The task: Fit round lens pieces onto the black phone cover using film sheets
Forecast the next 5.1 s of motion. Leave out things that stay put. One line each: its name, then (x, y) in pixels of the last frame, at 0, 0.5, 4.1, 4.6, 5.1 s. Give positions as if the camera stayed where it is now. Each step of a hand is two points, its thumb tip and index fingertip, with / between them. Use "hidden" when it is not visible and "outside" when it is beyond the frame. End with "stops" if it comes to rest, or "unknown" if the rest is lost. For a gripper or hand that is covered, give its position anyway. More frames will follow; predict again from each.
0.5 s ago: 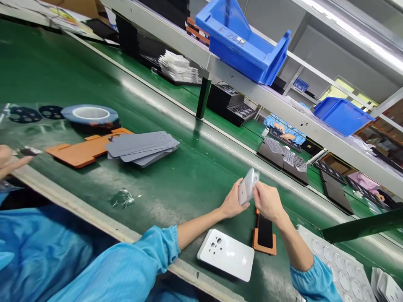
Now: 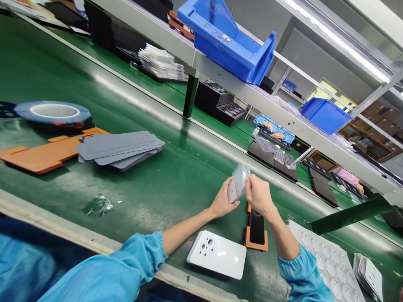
clear plastic film wrap: (241, 178) (239, 179) (246, 169) (328, 166) (269, 258)
right hand: (246, 181)/(246, 189) (247, 178)/(248, 185) (250, 174)/(246, 176) (337, 174)/(345, 168) (277, 248)/(274, 248)

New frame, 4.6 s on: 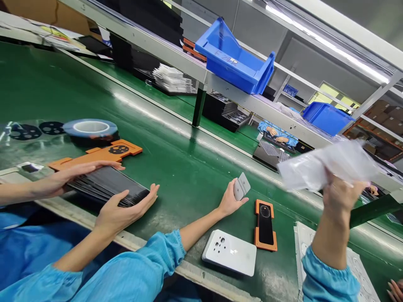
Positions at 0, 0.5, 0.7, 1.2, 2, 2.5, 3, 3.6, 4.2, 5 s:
small bunch of gray-backed phone covers: (241, 186) (238, 189) (235, 197) (238, 195) (254, 228) (238, 248) (247, 251) hidden hidden hidden
stack of white phone covers: (230, 253) (230, 253) (230, 253) (230, 253) (230, 253) (230, 253) (230, 253) (234, 253) (238, 253) (240, 254)
clear plastic film wrap: (327, 165) (275, 259) (277, 256) (279, 257) (278, 255) (277, 255) (286, 256) stops
left hand: (246, 198)/(238, 177) (244, 199)/(242, 178) (244, 201)/(241, 183) (231, 180)/(238, 186) (261, 200)/(258, 190) (240, 286)/(258, 253) (239, 248)/(238, 217) (226, 240)/(218, 228) (228, 243)/(219, 226) (229, 239)/(222, 223)
right hand: (335, 171)/(343, 166) (284, 248)/(282, 248) (289, 252)/(288, 244) (289, 251)/(302, 236) (291, 246)/(298, 237) (291, 246)/(296, 237) (292, 261)/(301, 242) (264, 252)/(261, 246) (269, 258)/(266, 250) (268, 287)/(263, 295)

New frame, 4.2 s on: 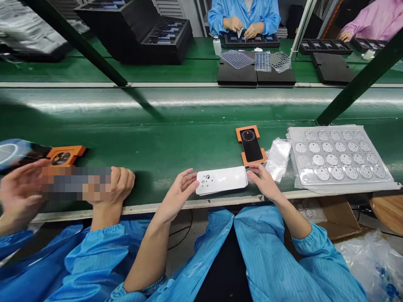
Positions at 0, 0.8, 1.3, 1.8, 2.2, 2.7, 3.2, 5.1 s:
stack of white phone covers: (222, 180) (222, 180) (222, 180) (222, 180) (221, 181) (220, 181) (219, 187) (202, 173)
right hand: (249, 173)/(249, 167) (258, 189)/(256, 194) (305, 230)/(303, 235) (296, 231)/(295, 227) (247, 167)/(247, 170) (230, 171)/(234, 172) (226, 190)/(235, 174) (223, 165)/(218, 155)

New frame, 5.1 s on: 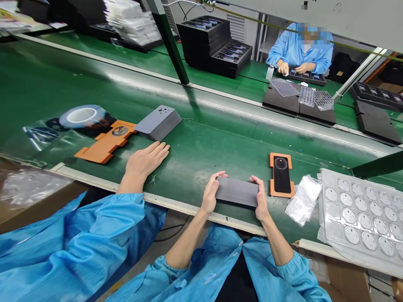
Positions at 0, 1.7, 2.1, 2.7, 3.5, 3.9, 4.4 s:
stack of white phone covers: (237, 192) hidden (196, 135) stops
clear plastic film wrap: (304, 200) (304, 200) (304, 200) (304, 200) (301, 204) (298, 209) (297, 211)
right hand: (260, 193)/(254, 178) (243, 212)/(244, 199) (308, 203)/(318, 186) (308, 195)/(311, 186) (307, 203)/(307, 195) (309, 204)/(307, 201) (305, 205)/(306, 199)

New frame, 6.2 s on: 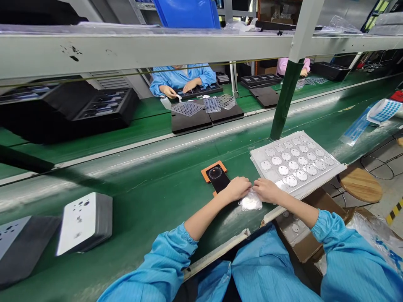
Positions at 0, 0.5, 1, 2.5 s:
clear plastic film wrap: (251, 200) (251, 201) (252, 202) (266, 237)
left hand: (248, 190)/(248, 191) (249, 194)/(248, 193) (249, 201)/(247, 200) (263, 241)/(266, 234)
right hand: (255, 191)/(256, 194) (257, 192)/(255, 194) (259, 198)/(253, 197) (264, 237)/(264, 233)

